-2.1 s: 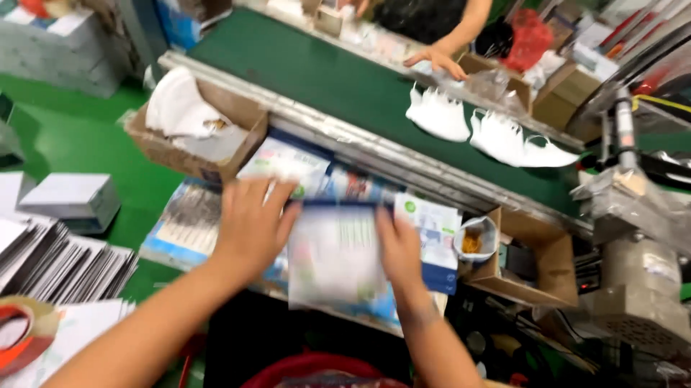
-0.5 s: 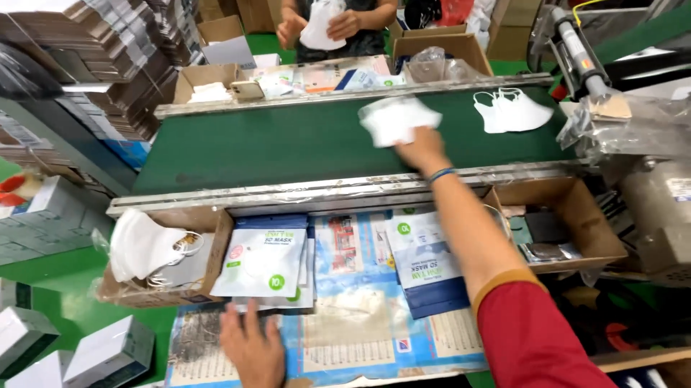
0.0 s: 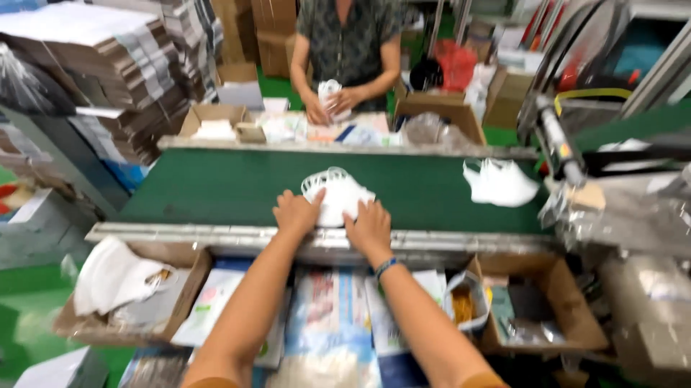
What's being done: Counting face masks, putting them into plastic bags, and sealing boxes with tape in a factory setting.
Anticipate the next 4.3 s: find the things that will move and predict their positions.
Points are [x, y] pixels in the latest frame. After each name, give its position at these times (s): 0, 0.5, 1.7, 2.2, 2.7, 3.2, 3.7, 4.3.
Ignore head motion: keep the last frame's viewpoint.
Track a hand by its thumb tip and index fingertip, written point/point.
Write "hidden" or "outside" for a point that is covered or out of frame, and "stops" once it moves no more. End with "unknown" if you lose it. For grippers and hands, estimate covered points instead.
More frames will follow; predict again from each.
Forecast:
bunch of white face masks: [339, 197] [326, 235] outside outside outside outside outside outside
white and navy mask pouch: [402, 318] [402, 318] [402, 318] [402, 318] [402, 318] [402, 318] [400, 352] [380, 341]
left hand: [327, 199]/[302, 204] [317, 233]/[291, 196] outside/[269, 366] outside/[299, 382] outside outside outside outside
right hand: [346, 214]/[362, 200] [375, 209]/[356, 207] outside outside outside outside outside/[398, 384] [387, 378]/[382, 362]

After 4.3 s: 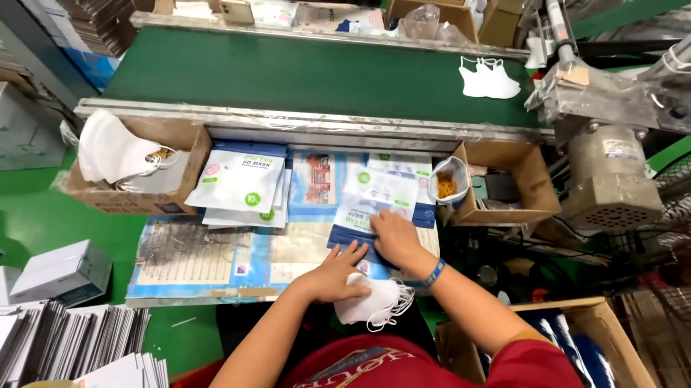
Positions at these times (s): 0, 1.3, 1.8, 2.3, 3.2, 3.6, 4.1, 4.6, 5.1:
bunch of white face masks: [369, 301] [310, 261] [307, 248] hidden hidden hidden hidden hidden hidden
white and navy mask pouch: [374, 210] [358, 221] [339, 224] [377, 307] [271, 186] [257, 164] hidden hidden hidden
stack of filled mask pouches: [246, 192] [246, 192] [246, 192] [246, 192] [256, 180] [259, 176] [243, 178] [267, 204] [227, 208]
left hand: [368, 294]/[366, 281] [315, 241]/[317, 230] [317, 249]/[323, 231] [357, 323]/[365, 313] [242, 176]/[218, 146] [252, 169]/[209, 144] [237, 221]/[179, 167] [256, 242]/[217, 201] [237, 249]/[207, 232]
right hand: [379, 238]/[376, 225] [325, 262]/[320, 230] [324, 268]/[314, 236] [358, 311]/[353, 290] [301, 153]/[304, 169] [276, 159]/[289, 165] [270, 214]/[267, 183] [290, 238]/[281, 215] [270, 249]/[246, 212]

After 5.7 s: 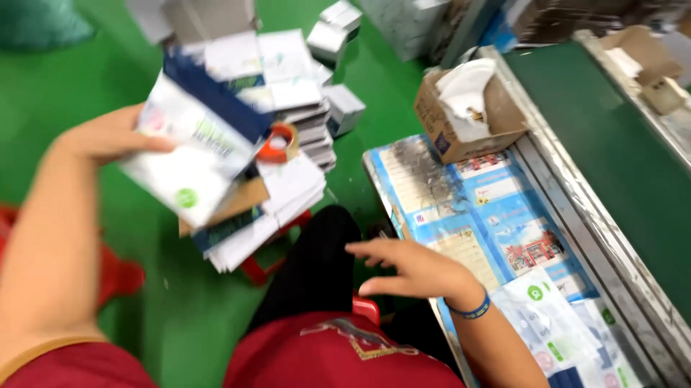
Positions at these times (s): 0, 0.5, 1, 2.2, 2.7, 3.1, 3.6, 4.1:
stack of filled mask pouches: [198, 138] [205, 167] [197, 174] hidden hidden hidden hidden hidden
white printed cardboard box: [221, 205] [221, 205] [221, 205] [217, 155] [226, 164] [234, 170] [247, 185] [251, 196]
orange tape dispenser: [278, 143] [278, 143] [278, 143] [278, 143] [271, 131] [292, 135] [264, 162] [270, 169]
left hand: [177, 155]/[191, 131] [194, 162]/[202, 146] [219, 199]/[197, 164] [232, 188]/[179, 156] [207, 182]/[203, 167] [213, 182]/[211, 166] [224, 178]/[219, 163] [230, 163]/[241, 173]
right hand: [367, 291]/[352, 245] [365, 290]/[362, 251] [317, 240]/[310, 216] [234, 156]/[245, 125] [284, 157]/[284, 136] [303, 157]/[311, 150] [276, 159]/[290, 164] [283, 162]/[290, 166]

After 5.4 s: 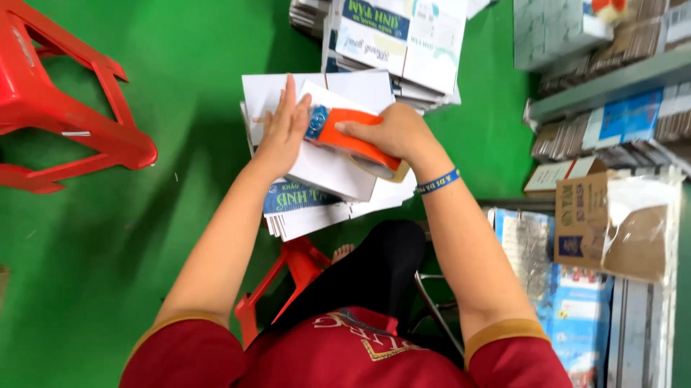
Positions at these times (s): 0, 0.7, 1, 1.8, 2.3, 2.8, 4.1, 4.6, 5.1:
white printed cardboard box: [333, 145] [323, 143] [311, 146] [286, 126] [493, 28] outside outside hidden hidden
orange tape dispenser: [354, 138] [401, 191] [410, 167] [424, 129] stops
white printed cardboard box: [399, 38] [399, 38] [399, 38] [399, 38] [399, 38] [387, 9] [339, 162] [361, 157] [351, 139]
right hand: [343, 131]/[384, 144] [408, 174]/[409, 191] [412, 155]/[420, 173] [365, 138]/[383, 107] outside [597, 349]/[589, 328] [379, 193]/[373, 169] [430, 152]/[436, 132] [373, 141]/[397, 125]

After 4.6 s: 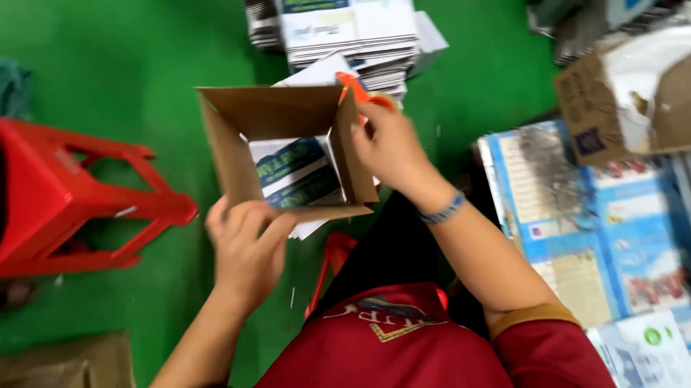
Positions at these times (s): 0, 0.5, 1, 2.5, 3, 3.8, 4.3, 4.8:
orange tape dispenser: [365, 99] [365, 99] [365, 99] [429, 85] [369, 136] [360, 130] [369, 137] [372, 133]
white printed cardboard box: [289, 151] [281, 139] [285, 152] [329, 139] [320, 147] [338, 148] stops
left hand: [284, 229]/[288, 223] [247, 184]/[263, 155] [281, 185]/[266, 147] [286, 128]/[285, 111] [291, 129]/[284, 105] [283, 107]/[287, 115] [289, 92]/[288, 104] [311, 93]/[306, 102]
right hand: [353, 125]/[354, 106] [306, 133]/[322, 112] [299, 116]/[318, 63] [440, 102]/[440, 96] [391, 132]/[392, 132] [381, 140]/[388, 131] [372, 124]/[390, 133] [364, 106]/[398, 128]

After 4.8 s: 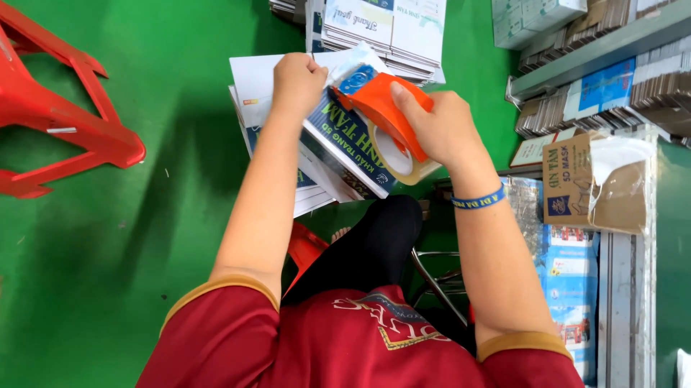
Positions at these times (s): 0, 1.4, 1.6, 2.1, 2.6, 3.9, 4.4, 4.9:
orange tape dispenser: [387, 121] [402, 205] [398, 210] [365, 83] [347, 96] stops
white printed cardboard box: [348, 127] [341, 134] [335, 132] [351, 134] [334, 144] [298, 147] [308, 110] hidden
left hand: [324, 66]/[315, 73] [303, 75]/[291, 39] [288, 81]/[275, 42] [316, 100]/[296, 51] [332, 140]/[332, 91] [331, 175]/[322, 126] unknown
right hand: [397, 88]/[416, 122] [422, 197]/[412, 200] [413, 188]/[404, 204] [379, 98]/[386, 88] [357, 139]/[376, 96] [324, 98]/[330, 90] [320, 49]/[323, 53] [611, 308]/[616, 290]

